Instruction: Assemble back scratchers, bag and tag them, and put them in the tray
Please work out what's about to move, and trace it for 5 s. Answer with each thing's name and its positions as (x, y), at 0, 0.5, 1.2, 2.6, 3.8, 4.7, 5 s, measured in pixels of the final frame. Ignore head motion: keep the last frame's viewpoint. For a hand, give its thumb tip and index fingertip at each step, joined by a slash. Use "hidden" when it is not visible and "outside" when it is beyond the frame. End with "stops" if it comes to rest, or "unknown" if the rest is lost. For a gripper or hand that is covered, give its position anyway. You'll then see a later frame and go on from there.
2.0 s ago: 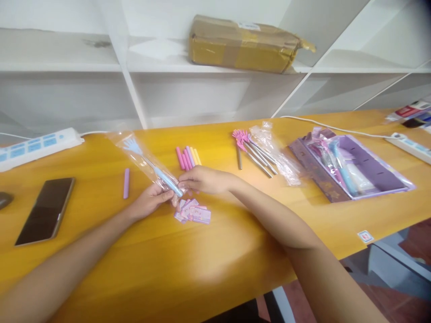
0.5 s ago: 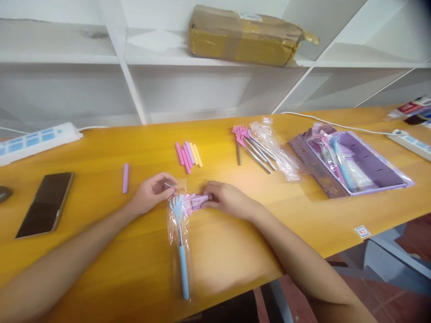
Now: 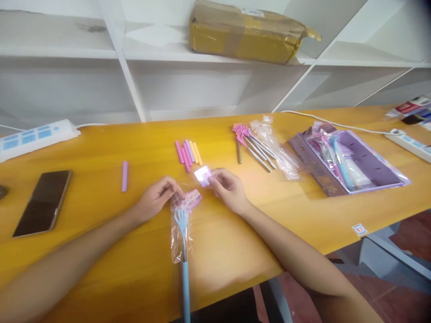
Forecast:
small pink paper tag: (203, 176) (197, 190) (190, 195) (185, 198) (185, 196) (182, 197) (181, 198)
left hand: (177, 188)/(175, 191) (178, 194)/(188, 190) (176, 194)/(192, 189) (181, 196)/(189, 191) (180, 191)/(185, 186) stops
right hand: (209, 179)/(208, 180) (208, 191)/(203, 189) (200, 199)/(194, 192) (199, 205)/(189, 197) (199, 206)/(189, 196) (197, 209)/(183, 198) (196, 210)/(184, 200)

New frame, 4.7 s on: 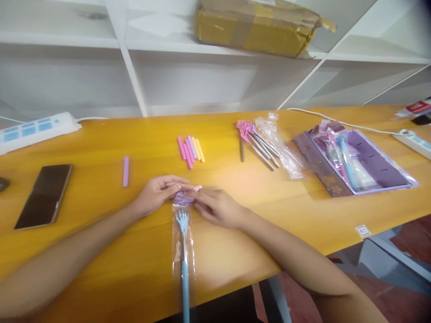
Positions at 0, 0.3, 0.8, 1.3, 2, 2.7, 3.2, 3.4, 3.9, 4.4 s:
blue back scratcher in clear bag: (185, 257) (183, 257) (186, 253) (188, 250) (181, 248) (181, 250) (181, 251) (181, 250) (181, 250) (185, 236)
small pink paper tag: (184, 194) (183, 195) (185, 193) (191, 192) (189, 189) (189, 190) (189, 190) (189, 190) (189, 191) (183, 182)
left hand: (182, 186)/(188, 184) (181, 186)/(187, 183) (180, 185)/(185, 181) (188, 198)/(193, 193) (187, 194)/(191, 190) (187, 194)/(190, 193) (187, 194)/(190, 192) (188, 194)/(190, 192) (187, 193)/(188, 192) (181, 184)/(185, 178)
right hand: (199, 206)/(185, 194) (198, 207)/(185, 197) (203, 201)/(190, 191) (206, 200)/(193, 187) (205, 205)/(191, 202) (205, 206)/(191, 205) (205, 206)/(192, 205) (206, 205)/(193, 204) (208, 205)/(199, 206) (192, 219)/(192, 223)

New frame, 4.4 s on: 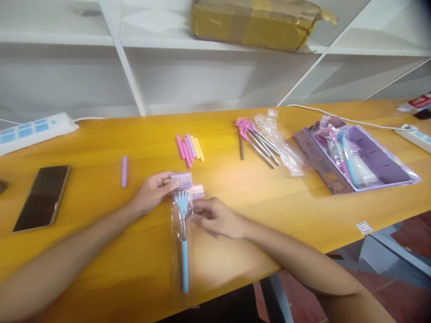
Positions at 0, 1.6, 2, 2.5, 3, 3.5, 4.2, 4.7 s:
blue back scratcher in clear bag: (184, 236) hidden (358, 156) stops
pink claw with telescopic metal shaft: hidden hidden (253, 139) (220, 123) (162, 132) (198, 170) (213, 127) (210, 134)
pink handle grip: (180, 146) (180, 146) (180, 146) (180, 146) (164, 152) (169, 178) stops
left hand: (180, 183)/(184, 177) (173, 177)/(180, 189) (174, 178)/(180, 189) (174, 177)/(179, 188) (176, 181)/(179, 188) (176, 187)/(181, 186) (175, 185)/(178, 197) (174, 184)/(178, 197)
right hand: (191, 219)/(191, 223) (318, 125)/(314, 125) (253, 146)/(256, 145) (205, 122)/(205, 124) (159, 140)/(167, 144) (181, 169)/(194, 174) (221, 92)/(213, 115) (216, 98)/(214, 118)

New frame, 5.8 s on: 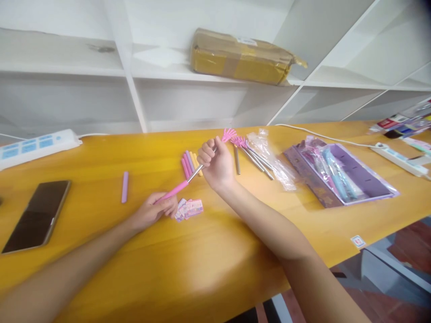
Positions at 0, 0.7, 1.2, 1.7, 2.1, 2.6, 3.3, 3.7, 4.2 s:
pink claw with telescopic metal shaft: (207, 161) (205, 165) (205, 163) (205, 156) (205, 161) (203, 164) (196, 175) (193, 180) (192, 183)
left hand: (174, 198)/(164, 213) (172, 194)/(161, 210) (170, 193)/(160, 210) (170, 192)/(158, 208) (168, 189)/(156, 208) stops
right hand: (214, 137)/(213, 147) (222, 138)/(214, 156) (222, 137)/(206, 155) (219, 128)/(207, 136) (225, 125)/(212, 141) (218, 131)/(207, 148) (210, 148)/(196, 166) (206, 156)/(192, 174) (205, 159)/(192, 179)

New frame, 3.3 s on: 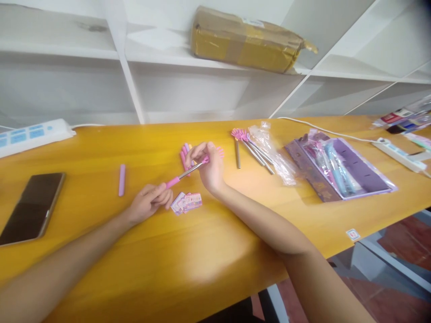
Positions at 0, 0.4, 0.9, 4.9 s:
pink claw with telescopic metal shaft: (195, 168) (192, 173) (190, 176) (307, 158)
pink handle grip: (168, 186) (168, 187) (169, 189) (164, 205)
left hand: (165, 184)/(152, 203) (165, 185)/(151, 204) (166, 186)/(153, 205) (175, 201)/(155, 215)
right hand: (209, 139)/(195, 158) (206, 148)/(191, 167) (205, 151)/(190, 172) outside

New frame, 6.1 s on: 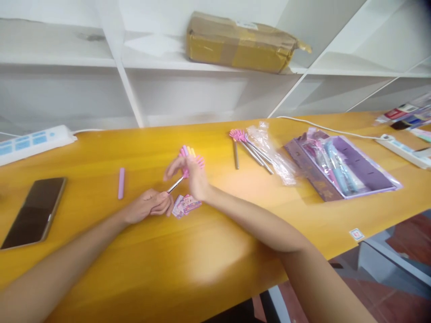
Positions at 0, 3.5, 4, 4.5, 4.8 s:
pink claw with telescopic metal shaft: (178, 182) (292, 162) (289, 172) (269, 151) (186, 181)
pink handle grip: (158, 200) (159, 210) (160, 211) (161, 209) (158, 226)
left hand: (168, 192)/(152, 211) (170, 206)/(152, 220) (172, 209)/(152, 220) (171, 201)/(150, 212) (170, 211)/(156, 230)

